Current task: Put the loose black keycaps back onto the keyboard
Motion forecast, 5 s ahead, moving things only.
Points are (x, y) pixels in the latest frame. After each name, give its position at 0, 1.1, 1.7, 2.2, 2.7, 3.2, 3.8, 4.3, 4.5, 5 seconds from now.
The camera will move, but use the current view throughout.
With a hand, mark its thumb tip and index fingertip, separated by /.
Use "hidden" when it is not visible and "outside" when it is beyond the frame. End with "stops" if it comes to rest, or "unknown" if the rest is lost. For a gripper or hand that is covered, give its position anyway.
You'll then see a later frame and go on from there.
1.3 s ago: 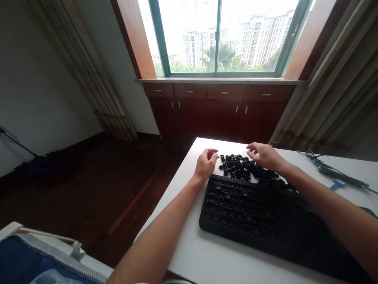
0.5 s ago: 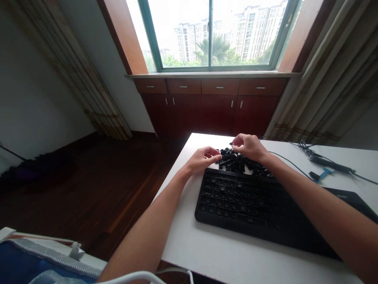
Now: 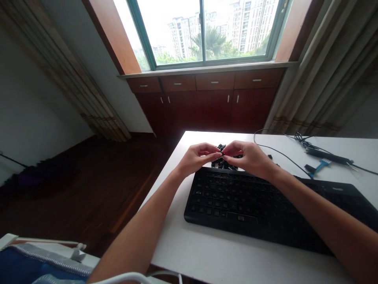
small black keycap: (222, 153) (212, 169) (211, 171) (211, 173) (211, 173) hidden hidden hidden hidden hidden
left hand: (221, 156)/(219, 152) (212, 163)/(213, 161) (212, 166)/(213, 163) (212, 167)/(213, 163) (212, 168)/(213, 165) (217, 168)/(215, 164) (219, 169)/(214, 168) (217, 161)/(210, 164) (216, 154)/(209, 157) (213, 149)/(208, 154)
right hand: (225, 158)/(223, 155) (214, 173)/(212, 177) (216, 175)/(212, 176) (216, 177)/(215, 179) (216, 177)/(213, 179) (224, 167)/(217, 164) (241, 158)/(244, 162) (274, 154)/(273, 154) (279, 160)/(280, 161) (280, 167)/(279, 165)

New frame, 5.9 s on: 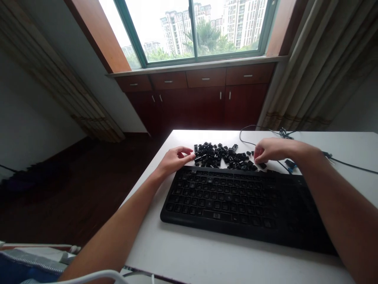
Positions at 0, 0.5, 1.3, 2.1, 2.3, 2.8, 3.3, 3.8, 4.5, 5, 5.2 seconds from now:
small black keycap: hidden hidden (258, 160) (258, 160) (253, 160) (249, 156) (216, 155) (211, 152) (212, 152) (285, 145) (302, 149)
left hand: (196, 155)/(193, 152) (195, 156)/(195, 155) (192, 155)/(196, 154) (191, 154)/(195, 156) (191, 154)/(195, 155) (195, 150)/(196, 148) (214, 157)/(217, 154) (209, 154)/(212, 151) (209, 155)/(214, 149) (209, 156)/(208, 152) (198, 147)/(194, 143)
right hand: (258, 163)/(258, 162) (250, 154)/(250, 151) (252, 156)/(252, 153) (260, 155)/(251, 153) (257, 162)/(250, 157) (250, 159)/(250, 155) (217, 159)/(216, 158) (214, 157)/(208, 152) (215, 154)/(214, 152) (287, 152)/(282, 142) (305, 156)/(300, 148)

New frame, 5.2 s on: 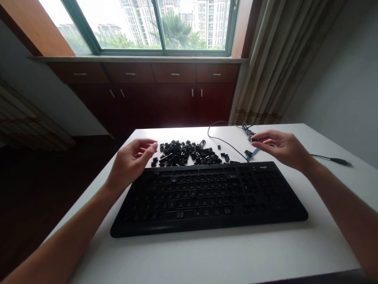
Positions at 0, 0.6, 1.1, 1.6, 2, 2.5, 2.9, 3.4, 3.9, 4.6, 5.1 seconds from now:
small black keycap: (253, 140) (253, 150) (244, 162) (242, 165) (242, 165) (240, 165) (241, 164) (242, 166) hidden hidden hidden
left hand: (158, 146)/(155, 143) (161, 148)/(157, 145) (163, 150)/(159, 148) (164, 150)/(159, 149) (164, 151)/(160, 149) (164, 151)/(160, 149) (164, 150)/(160, 149) (163, 151)/(160, 149) (163, 151)/(160, 149) (165, 152)/(163, 151) (171, 162)/(173, 161)
right hand: (255, 146)/(252, 140) (256, 155)/(250, 150) (250, 166)/(244, 165) (250, 169)/(242, 170) (249, 170)/(243, 171) (249, 171)/(243, 172) (250, 171)/(244, 174) (248, 170)/(244, 167) (238, 164)/(243, 166) (234, 150)/(237, 152) (214, 149)/(212, 147)

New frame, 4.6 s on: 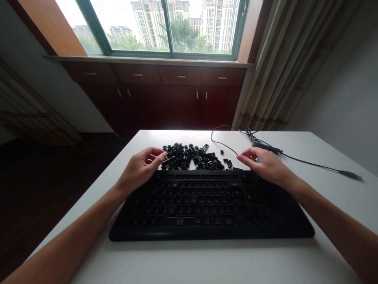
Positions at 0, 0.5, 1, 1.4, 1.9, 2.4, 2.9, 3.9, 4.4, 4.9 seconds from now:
small black keycap: (222, 152) (218, 152) (195, 176) (192, 177) (188, 179) (192, 176) (193, 185) stops
left hand: (167, 155)/(165, 154) (173, 167)/(174, 166) (194, 190)/(194, 170) (189, 186)/(191, 176) (187, 187)/(192, 177) (154, 150)/(156, 140) (165, 170)/(163, 159) (163, 171)/(157, 157) (164, 176)/(159, 161) (170, 178)/(165, 162)
right hand: (237, 158)/(239, 159) (216, 154)/(214, 152) (196, 172)/(192, 167) (195, 179)/(191, 168) (191, 183)/(189, 171) (195, 183)/(192, 177) (197, 190)/(192, 187) stops

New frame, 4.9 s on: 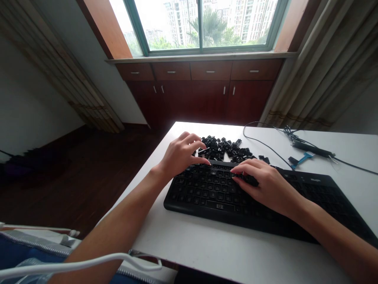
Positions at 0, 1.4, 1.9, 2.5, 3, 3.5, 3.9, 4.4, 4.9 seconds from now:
small black keycap: (232, 174) (234, 171) (230, 168) (227, 166) stops
left hand: (210, 164)/(205, 150) (221, 167)/(229, 167) (220, 160)/(227, 162) (219, 165)/(225, 163) (206, 151)/(212, 149) (206, 152)/(210, 149) (198, 145)/(202, 143) (208, 155)/(213, 152) (213, 159)/(218, 156)
right hand: (238, 179)/(232, 175) (240, 177)/(234, 168) (234, 171)/(230, 167) (233, 168)/(228, 168) (234, 168)/(229, 168) (235, 170)/(227, 169) (232, 171)/(226, 170) (234, 169)/(227, 168) (232, 172)/(227, 173)

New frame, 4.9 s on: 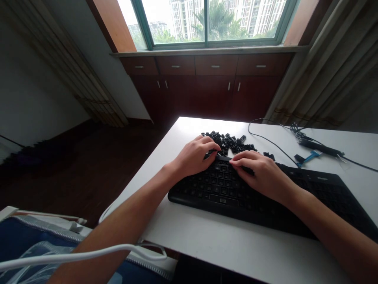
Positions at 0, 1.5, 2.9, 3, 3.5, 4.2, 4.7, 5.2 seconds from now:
small black keycap: (266, 154) (266, 154) (268, 155) (268, 155) (269, 154) (249, 160) stops
left hand: (217, 153)/(222, 151) (240, 163)/(229, 159) (220, 146)/(218, 147) (220, 146)/(218, 148) (218, 144)/(216, 145) (243, 166)/(254, 154) (242, 167)/(253, 156) (244, 167)/(251, 156)
right hand: (236, 168)/(231, 168) (281, 138)/(277, 131) (270, 157)/(270, 159) (271, 157)/(271, 159) (271, 156)/(272, 159) (254, 159)/(246, 156) (255, 154)/(245, 156) (252, 159)/(243, 153)

